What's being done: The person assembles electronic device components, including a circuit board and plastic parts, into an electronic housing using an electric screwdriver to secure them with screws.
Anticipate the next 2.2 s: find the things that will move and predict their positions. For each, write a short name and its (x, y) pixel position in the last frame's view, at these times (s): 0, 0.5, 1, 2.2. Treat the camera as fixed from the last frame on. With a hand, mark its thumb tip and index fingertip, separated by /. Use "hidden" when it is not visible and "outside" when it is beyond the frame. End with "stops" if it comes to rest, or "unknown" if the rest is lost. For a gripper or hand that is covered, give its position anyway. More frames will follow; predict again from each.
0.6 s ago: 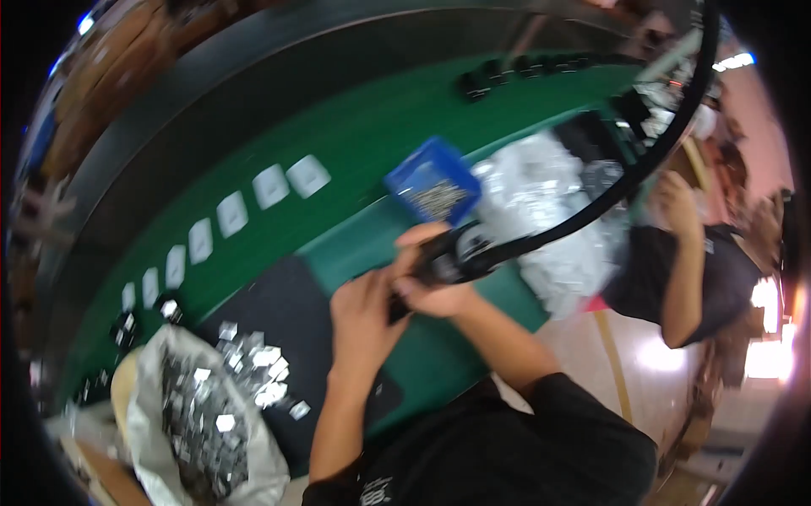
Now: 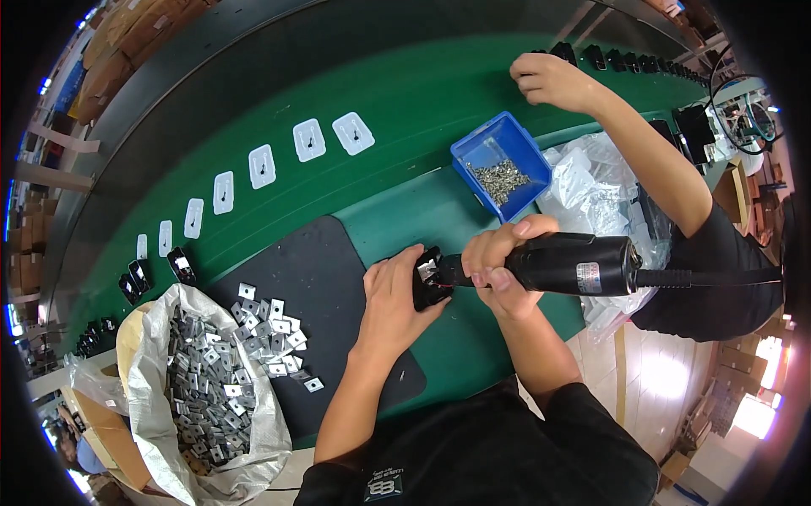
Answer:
black electric screwdriver: (551, 264) (543, 257) (541, 247) (473, 111)
black plastic device housing: (430, 280) (427, 282) (428, 272) (406, 142)
right hand: (487, 279)/(520, 229) (478, 265)/(511, 223) (477, 274)/(510, 204) (489, 150)/(497, 108)

